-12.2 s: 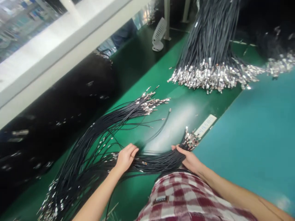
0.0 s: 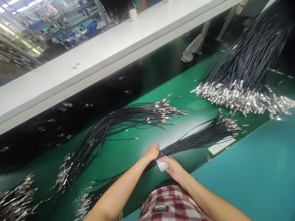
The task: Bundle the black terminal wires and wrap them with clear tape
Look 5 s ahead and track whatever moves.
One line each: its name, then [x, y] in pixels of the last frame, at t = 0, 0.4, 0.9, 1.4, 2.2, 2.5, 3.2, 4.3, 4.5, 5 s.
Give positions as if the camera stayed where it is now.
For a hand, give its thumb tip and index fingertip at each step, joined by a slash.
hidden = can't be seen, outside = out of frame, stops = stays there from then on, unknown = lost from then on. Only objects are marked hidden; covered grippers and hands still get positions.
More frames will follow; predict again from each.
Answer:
bundle of black terminal wires: [159, 155] [159, 161] [164, 165] [166, 168] [161, 159] [164, 167] [173, 181] [171, 175] [174, 182] [174, 177]
roll of clear tape: [163, 164] [165, 167] [165, 155] [165, 160] [166, 169] [167, 171] [165, 170] [161, 160] [161, 158] [187, 198]
left hand: [157, 148]/[158, 151] [159, 153]/[158, 155] [165, 159]/[160, 159] [166, 161]/[161, 165] [158, 156]/[160, 158] [162, 163]/[166, 171] [174, 168]/[169, 163] [177, 173]/[177, 179] [162, 154]/[167, 160] [176, 163]/[176, 171]
right hand: [160, 159]/[163, 157] [163, 165]/[162, 159] [169, 165]/[171, 161] [155, 159]/[158, 155] [169, 176]/[162, 169] [171, 178]/[165, 177] [172, 170]/[172, 166] [172, 178]/[170, 160] [179, 181]/[175, 160] [181, 189]/[178, 176]

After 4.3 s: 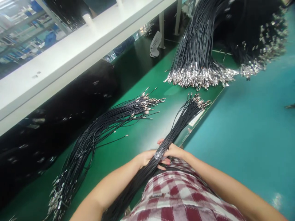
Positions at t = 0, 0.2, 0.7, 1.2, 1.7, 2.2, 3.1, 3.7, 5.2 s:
bundle of black terminal wires: [159, 153] [161, 157] [162, 154] [159, 154] [162, 154] [161, 148] [144, 137] hidden hidden
roll of clear tape: [150, 146] [150, 145] [175, 166] [174, 163] [173, 160] [167, 155] [153, 145] [59, 116] hidden
left hand: [165, 151]/[167, 156] [150, 140]/[155, 144] [162, 143]/[165, 150] unknown
right hand: [161, 156]/[157, 143] [166, 155]/[161, 141] [169, 160]/[166, 153] [161, 156]/[157, 142] [167, 153]/[166, 154] [167, 151]/[167, 153] [143, 136]/[146, 140] [129, 123]/[120, 123] unknown

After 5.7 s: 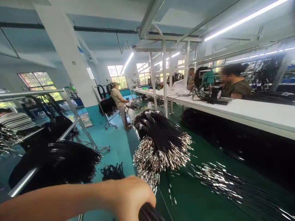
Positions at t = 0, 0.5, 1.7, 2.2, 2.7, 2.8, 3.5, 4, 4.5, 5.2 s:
bundle of black terminal wires: [145, 210] [155, 95] hidden hidden hidden hidden hidden hidden hidden hidden
left hand: [135, 211]/[139, 205] [148, 93]/[144, 91] [253, 190]/[248, 193] outside unknown

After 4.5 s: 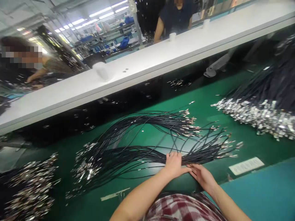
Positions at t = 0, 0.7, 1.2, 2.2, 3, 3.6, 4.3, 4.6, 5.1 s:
loose bunch of black terminal wires: [147, 155] [151, 151] [154, 147] [163, 139] stops
small bunch of black terminal wires: [187, 170] [185, 168] [187, 167] [192, 165] [206, 169] [210, 184] [207, 169] [205, 177] [207, 177]
left hand: [191, 166]/[184, 160] [163, 135]/[163, 138] [174, 159]/[174, 144] [187, 167]/[189, 167] [197, 168]/[193, 171] [199, 166]/[198, 164] [202, 170]/[205, 170] [189, 145]/[191, 144] [198, 153]/[194, 153]
right hand: [191, 165]/[193, 163] [192, 165]/[196, 167] [194, 159]/[197, 164] [212, 165]/[205, 165] [235, 166]/[226, 160] [226, 166]/[230, 180] [220, 161]/[219, 168] [220, 161]/[219, 169] [220, 159]/[214, 156]

